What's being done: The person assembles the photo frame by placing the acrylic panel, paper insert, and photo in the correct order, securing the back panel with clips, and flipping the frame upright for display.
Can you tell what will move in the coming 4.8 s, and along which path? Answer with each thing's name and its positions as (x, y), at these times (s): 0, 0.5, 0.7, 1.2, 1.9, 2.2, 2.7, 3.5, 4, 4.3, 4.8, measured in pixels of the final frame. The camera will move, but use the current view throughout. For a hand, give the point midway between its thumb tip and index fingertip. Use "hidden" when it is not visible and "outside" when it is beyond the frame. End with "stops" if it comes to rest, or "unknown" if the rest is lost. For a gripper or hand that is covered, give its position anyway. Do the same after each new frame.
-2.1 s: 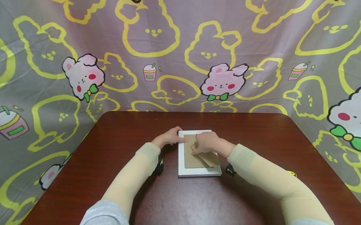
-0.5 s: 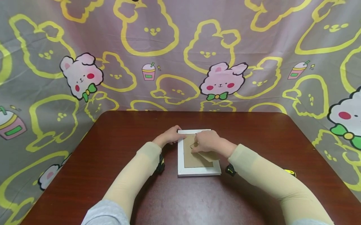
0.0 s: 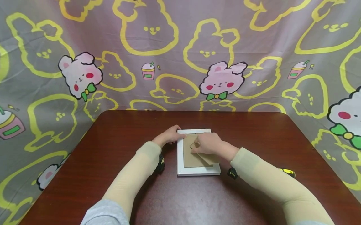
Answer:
right hand: (193, 149) (192, 147) (192, 149) (192, 148) (200, 132) (210, 139) (210, 148) (209, 148) (209, 143) stops

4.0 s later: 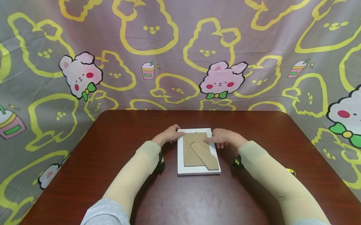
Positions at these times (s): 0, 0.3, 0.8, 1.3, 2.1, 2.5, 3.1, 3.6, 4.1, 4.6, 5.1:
black and yellow screwdriver: (290, 171) (290, 171) (290, 171) (290, 171) (290, 171) (290, 171) (261, 169) (256, 150) (245, 141) (238, 141) (235, 144)
right hand: (209, 143) (209, 143) (209, 143) (210, 144) (236, 138) (258, 171) (264, 172) (258, 156) (245, 143) (235, 140) (231, 147)

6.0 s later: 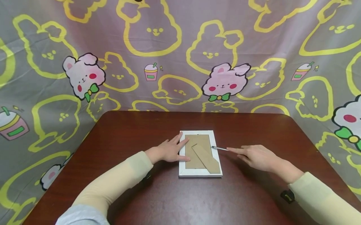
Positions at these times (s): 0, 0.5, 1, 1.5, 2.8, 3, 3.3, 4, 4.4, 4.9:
black and yellow screwdriver: (237, 152) (236, 152) (236, 148) (236, 145) (236, 139) (236, 141) (236, 146) (236, 143) (233, 139) (233, 139)
right hand: (233, 154) (232, 154) (232, 149) (231, 146) stops

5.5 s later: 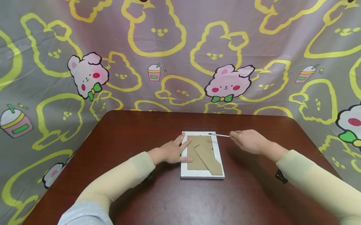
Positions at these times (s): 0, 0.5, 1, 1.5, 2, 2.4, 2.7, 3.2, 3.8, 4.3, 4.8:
black and yellow screwdriver: (234, 137) (233, 132) (226, 130) (225, 130) (224, 133) (223, 136) (223, 136) (223, 136) (222, 139) (222, 141) (227, 135)
right hand: (233, 141) (227, 131) (218, 130) (217, 129) (214, 134) (213, 137) (213, 138) (214, 139) (215, 140) (216, 140) (220, 136)

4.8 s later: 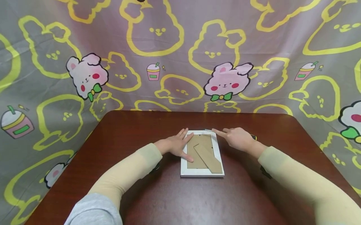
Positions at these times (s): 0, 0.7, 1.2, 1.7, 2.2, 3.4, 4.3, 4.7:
black and yellow screwdriver: (227, 134) (223, 133) (216, 142) (212, 146) (210, 143) (208, 141) (209, 144) (211, 146)
right hand: (220, 134) (212, 133) (211, 148) (206, 151) (204, 150) (201, 149) (203, 150) (205, 154)

